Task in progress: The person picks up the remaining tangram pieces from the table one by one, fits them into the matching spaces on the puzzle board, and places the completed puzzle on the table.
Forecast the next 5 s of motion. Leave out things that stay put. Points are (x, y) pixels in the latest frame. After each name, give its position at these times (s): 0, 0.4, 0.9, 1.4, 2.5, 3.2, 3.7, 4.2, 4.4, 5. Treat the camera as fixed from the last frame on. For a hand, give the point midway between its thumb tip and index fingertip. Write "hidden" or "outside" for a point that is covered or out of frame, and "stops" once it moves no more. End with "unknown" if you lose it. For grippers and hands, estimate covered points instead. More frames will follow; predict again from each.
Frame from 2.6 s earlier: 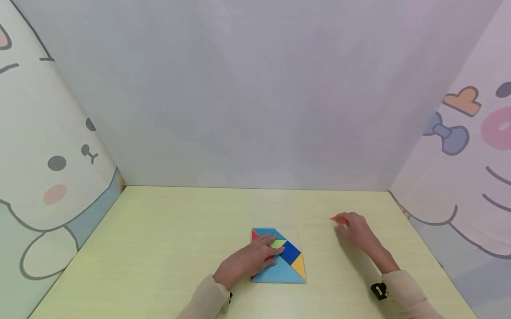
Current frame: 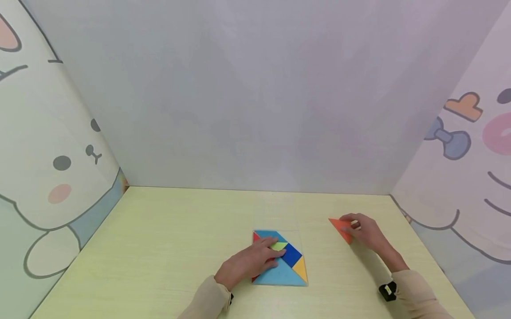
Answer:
orange triangular tangram piece: (344, 229) (338, 230) (328, 231) (321, 232) (307, 234) (300, 236) (295, 237) stops
right hand: (344, 229) (339, 229) (330, 229) (321, 231) (306, 233) (299, 235) (295, 236) stops

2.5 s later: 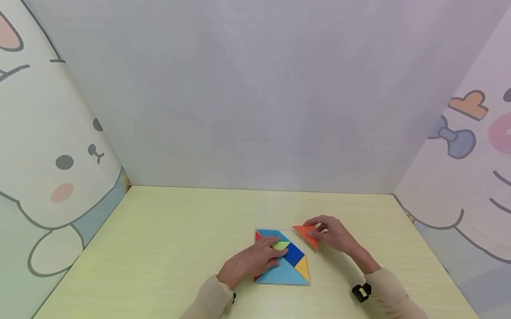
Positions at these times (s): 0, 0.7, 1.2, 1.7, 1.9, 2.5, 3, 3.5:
orange triangular tangram piece: (309, 234) (302, 235) (297, 236) stops
right hand: (308, 233) (301, 235) (297, 235) (295, 236) (295, 236) (296, 237) (297, 239) (299, 242)

